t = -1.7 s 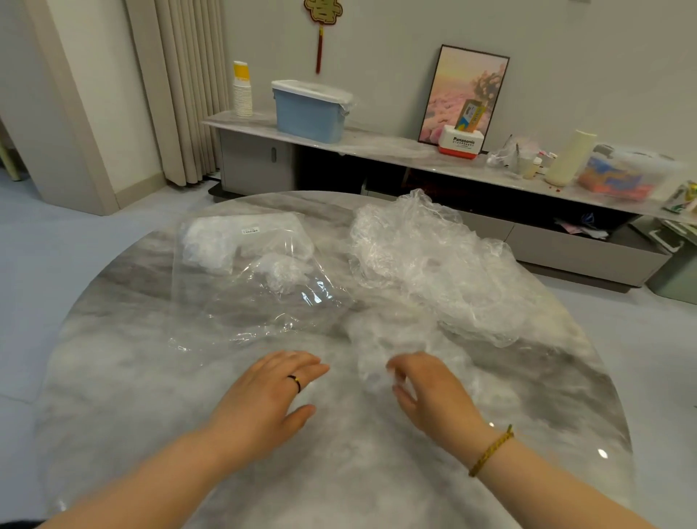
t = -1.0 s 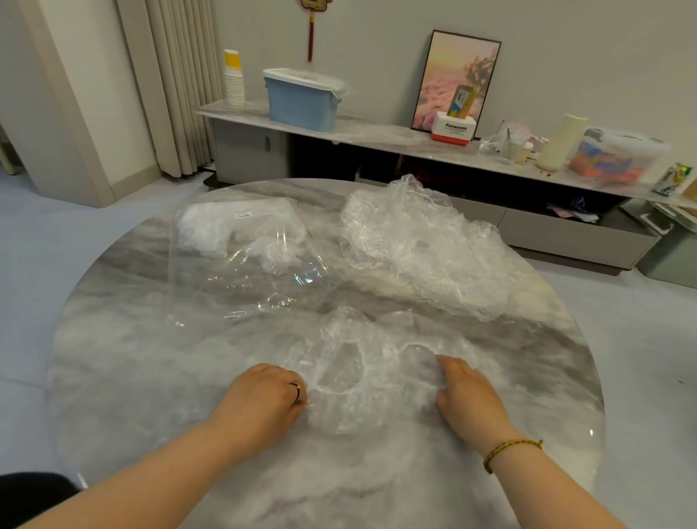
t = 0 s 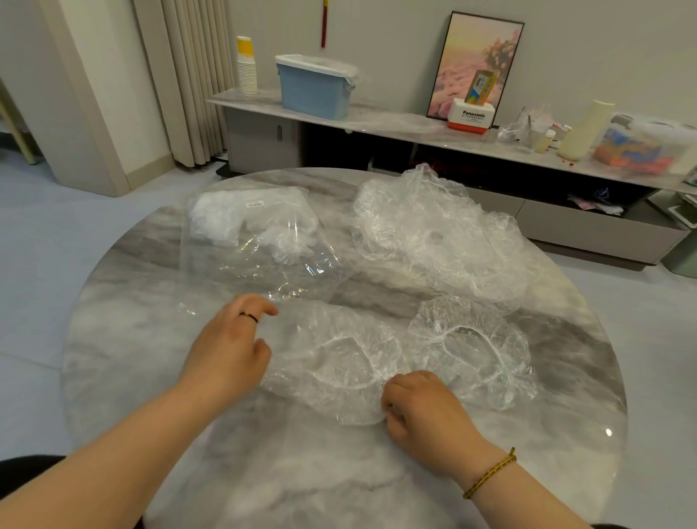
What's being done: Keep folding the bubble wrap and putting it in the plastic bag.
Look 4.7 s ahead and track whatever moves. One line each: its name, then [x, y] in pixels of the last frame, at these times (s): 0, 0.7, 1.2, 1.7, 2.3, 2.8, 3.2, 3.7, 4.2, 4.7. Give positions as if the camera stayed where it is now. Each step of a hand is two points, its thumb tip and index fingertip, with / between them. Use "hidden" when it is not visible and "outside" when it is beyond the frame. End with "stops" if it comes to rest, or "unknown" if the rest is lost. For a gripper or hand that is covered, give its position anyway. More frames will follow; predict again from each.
clear elastic plastic cover: [332, 362] [340, 358] [332, 390] [350, 395] [334, 372] [338, 367] [344, 372] [342, 390] [355, 388] [345, 392]
left hand: [262, 330]/[277, 301] [312, 396]/[314, 400] [285, 394]/[285, 397] [333, 429]/[331, 427] [332, 431]/[329, 366] [282, 410]/[294, 414] [296, 365]/[284, 381] [300, 342]/[291, 316] [341, 392]/[335, 402] [339, 414]/[350, 349]
right hand: [393, 413]/[389, 426] [371, 437]/[361, 393] [381, 383]/[392, 405] [386, 393]/[385, 374] [354, 403]/[340, 385] [393, 432]/[366, 405] [393, 370]/[398, 390] [392, 368]/[391, 372] [390, 392]/[384, 339] [363, 378]/[356, 370]

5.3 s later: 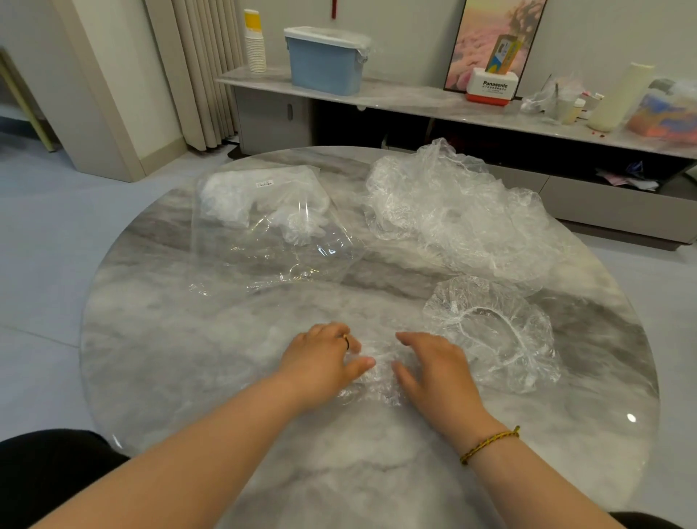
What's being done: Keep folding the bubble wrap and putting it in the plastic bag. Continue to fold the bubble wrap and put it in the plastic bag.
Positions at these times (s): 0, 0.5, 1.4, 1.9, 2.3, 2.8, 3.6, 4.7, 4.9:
clear elastic plastic cover: [372, 377] [379, 372] [363, 270] [358, 360] [353, 345] [370, 344] [360, 345] [342, 356] [329, 360]
left hand: [373, 354]/[364, 331] [366, 373]/[349, 352] [340, 291]/[334, 288] [341, 380]/[331, 383] [342, 326]/[323, 342] [363, 349]/[360, 313] [369, 352]/[357, 308] [331, 339]/[330, 345] [309, 317]/[315, 310]
right hand: [387, 349]/[390, 323] [415, 338]/[425, 317] [354, 304]/[371, 308] [351, 393]/[344, 375] [365, 344]/[375, 359] [373, 341]/[385, 312] [368, 361]/[365, 359] [330, 358]/[329, 335] [327, 352]/[315, 342]

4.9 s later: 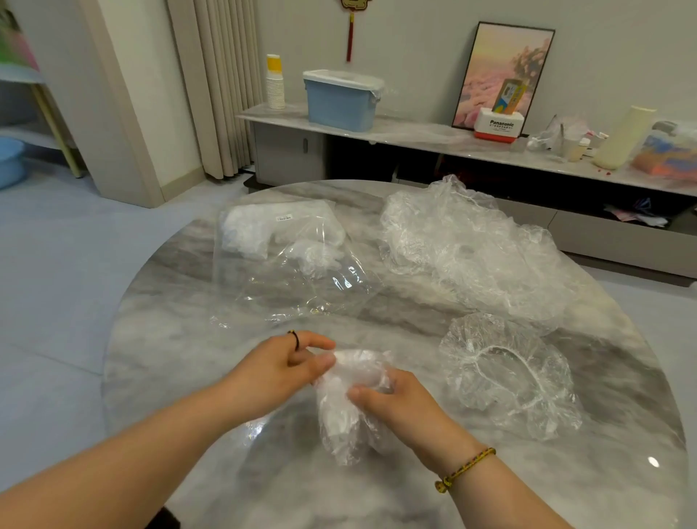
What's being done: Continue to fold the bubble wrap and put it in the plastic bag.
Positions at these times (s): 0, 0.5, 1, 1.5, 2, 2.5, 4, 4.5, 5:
clear elastic plastic cover: [351, 401] [340, 349] [310, 294] [294, 269] [304, 226] [280, 228] stops
transparent plastic bag: [288, 264] [288, 264] [284, 259] [284, 259] [303, 266] [296, 259] [301, 259] [291, 255] [265, 246]
left hand: [331, 357]/[338, 350] [254, 317]/[249, 299] [242, 286]/[243, 240] [256, 291]/[261, 231] [264, 300]/[279, 239] [262, 298]/[269, 243] [247, 293]/[251, 237] [254, 295]/[255, 240] [245, 295]/[251, 240]
right hand: [347, 392]/[336, 382] [338, 339]/[327, 340] [311, 291]/[303, 289] [296, 266]/[304, 233] [295, 225]/[300, 223] [266, 223]/[290, 216] [333, 278]/[330, 250] [316, 232]/[314, 239] [299, 224]/[312, 224]

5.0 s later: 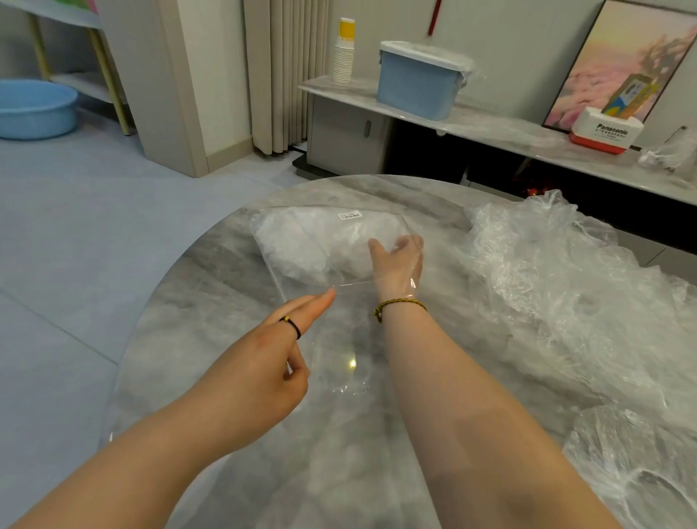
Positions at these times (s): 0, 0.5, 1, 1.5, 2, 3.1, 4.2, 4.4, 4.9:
clear elastic plastic cover: [637, 471] [637, 471] [637, 471] [637, 471] [612, 468] [434, 443] [439, 454] [440, 444] [435, 443]
transparent plastic bag: [348, 289] [359, 295] [362, 290] [364, 290] [374, 292] stops
left hand: [308, 353]/[336, 284] [306, 367]/[345, 298] [296, 336]/[316, 260] [303, 355]/[298, 297] outside/[429, 511] outside/[429, 502] outside/[467, 496] outside outside/[467, 476]
right hand: [375, 239]/[391, 240] [375, 253]/[374, 217] [384, 268]/[390, 228] [399, 449]/[378, 426] outside/[593, 527] outside outside/[553, 514] outside/[551, 516] outside

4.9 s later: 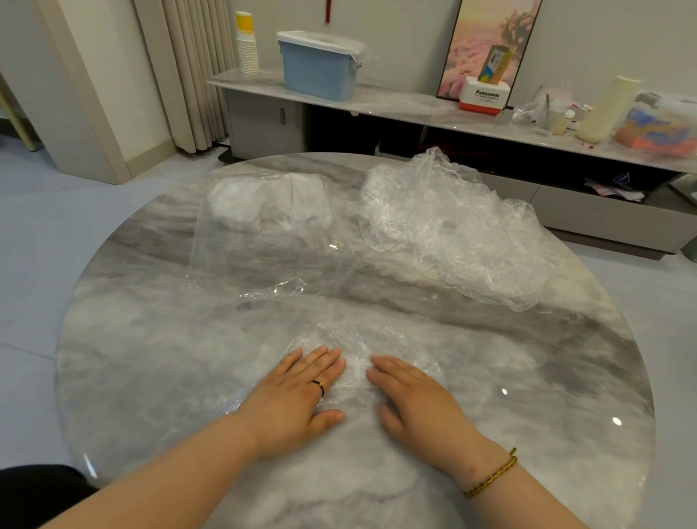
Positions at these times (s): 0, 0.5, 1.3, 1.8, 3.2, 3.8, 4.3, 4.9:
clear elastic plastic cover: [359, 360] [365, 357] [347, 390] [371, 390] [365, 403] [361, 332] [347, 364] [339, 374]
left hand: [353, 419]/[346, 345] [296, 437]/[329, 405] [305, 357]/[295, 343] [354, 387]/[341, 395] [383, 402]/[371, 367] [366, 364]/[351, 361] [340, 411]/[336, 395] [318, 356]/[307, 359]
right hand: [376, 406]/[362, 398] [413, 369]/[396, 367] [411, 358]/[407, 370] [424, 387]/[416, 370] [419, 352]/[419, 335] [369, 367]/[374, 366] [366, 409]/[371, 410] [358, 377]/[369, 400]

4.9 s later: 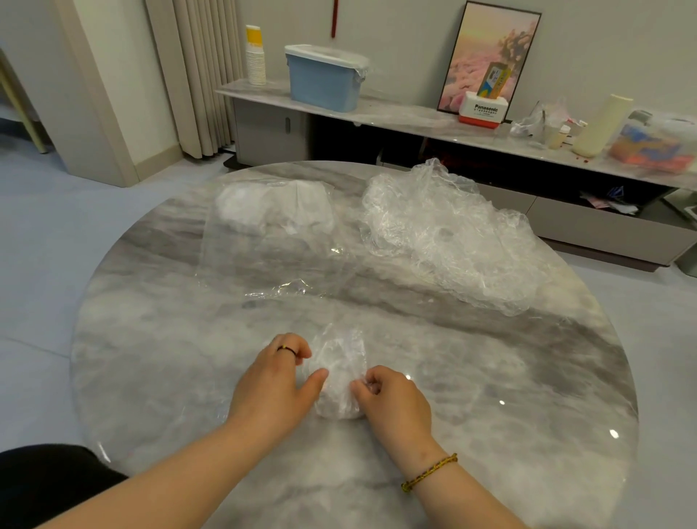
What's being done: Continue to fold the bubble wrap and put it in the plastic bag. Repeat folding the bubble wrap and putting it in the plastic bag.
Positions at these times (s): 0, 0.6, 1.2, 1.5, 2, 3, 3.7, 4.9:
clear elastic plastic cover: [338, 373] [340, 387] [348, 391] [344, 369] [363, 378] [293, 267] [276, 235] [281, 227]
left hand: [319, 351]/[310, 353] [339, 400]/[327, 341] [353, 386]/[350, 342] [354, 427]/[357, 376] [318, 333]/[321, 324] [221, 267]/[227, 218] [214, 263]/[230, 213] [205, 275]/[225, 231]
right hand: [356, 373]/[367, 393] [344, 399]/[333, 370] [363, 407]/[343, 374] [362, 385]/[357, 391] [364, 358]/[369, 373] [297, 264]/[284, 250] [291, 220]/[289, 226] [295, 237]/[292, 217]

